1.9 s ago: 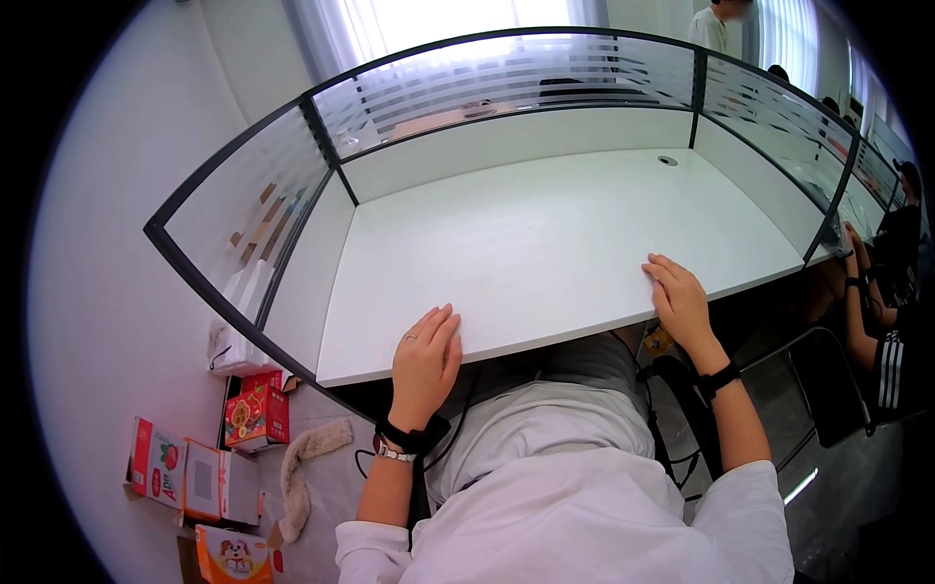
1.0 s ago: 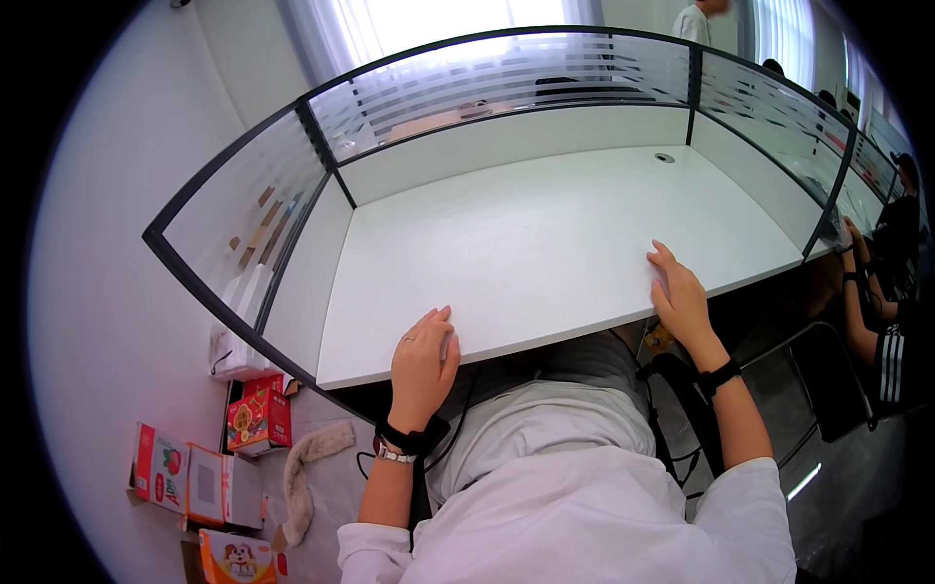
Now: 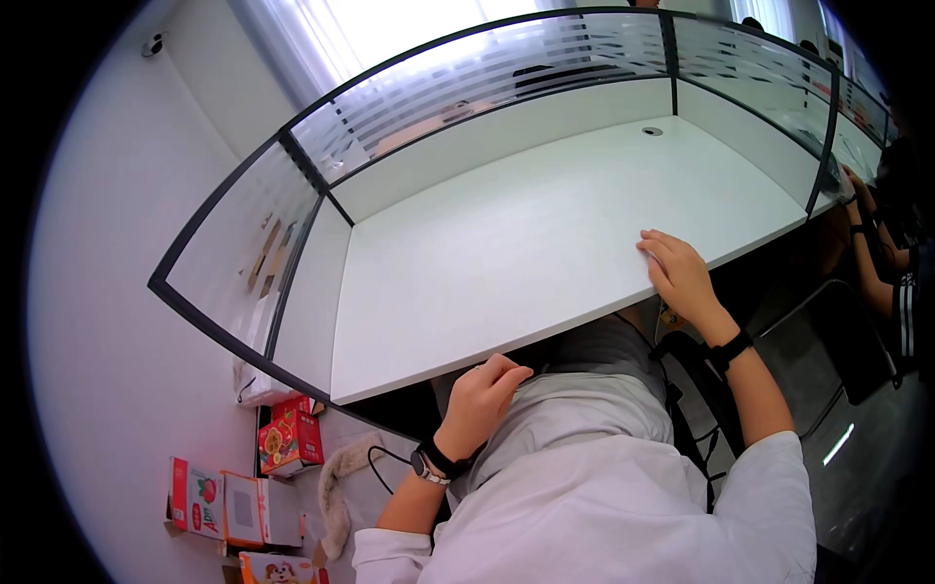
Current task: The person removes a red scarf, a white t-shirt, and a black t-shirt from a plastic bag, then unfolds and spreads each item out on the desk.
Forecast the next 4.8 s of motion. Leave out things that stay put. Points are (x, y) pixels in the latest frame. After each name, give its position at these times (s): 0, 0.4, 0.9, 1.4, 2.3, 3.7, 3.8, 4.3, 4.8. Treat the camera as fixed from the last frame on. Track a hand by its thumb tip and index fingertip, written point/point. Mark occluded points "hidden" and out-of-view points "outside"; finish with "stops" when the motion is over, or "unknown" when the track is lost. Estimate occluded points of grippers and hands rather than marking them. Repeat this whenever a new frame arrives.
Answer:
left hand: (516, 374)/(524, 368) (491, 360)/(497, 352) stops
right hand: (655, 258)/(646, 243) (655, 257)/(645, 243) (604, 346)/(573, 345) (626, 501)/outside (577, 441)/(576, 501) (550, 480)/(511, 455) (558, 467)/(525, 459) (544, 536)/outside (555, 526)/outside

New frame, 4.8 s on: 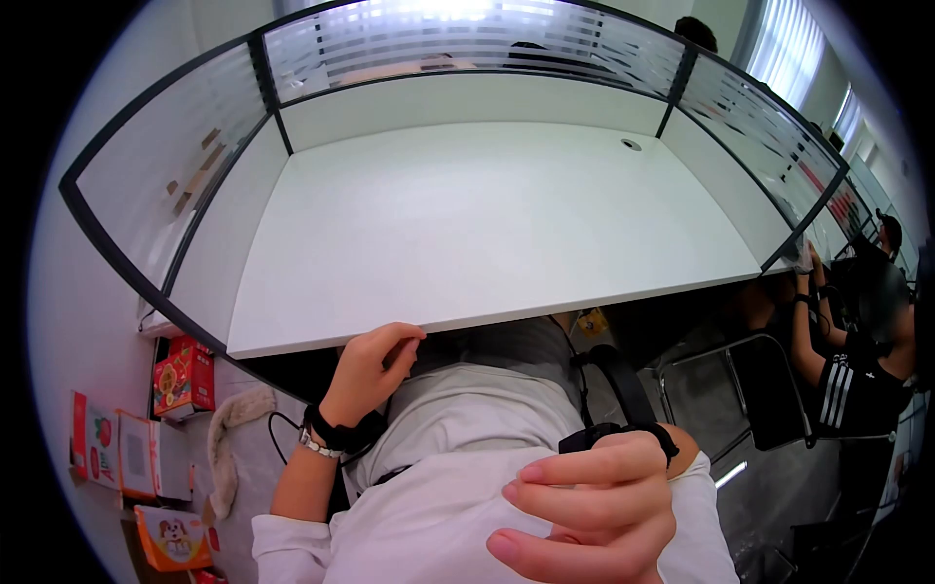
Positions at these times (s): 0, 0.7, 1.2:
right hand: outside (533, 466)/(465, 408) (602, 414)/(470, 287)

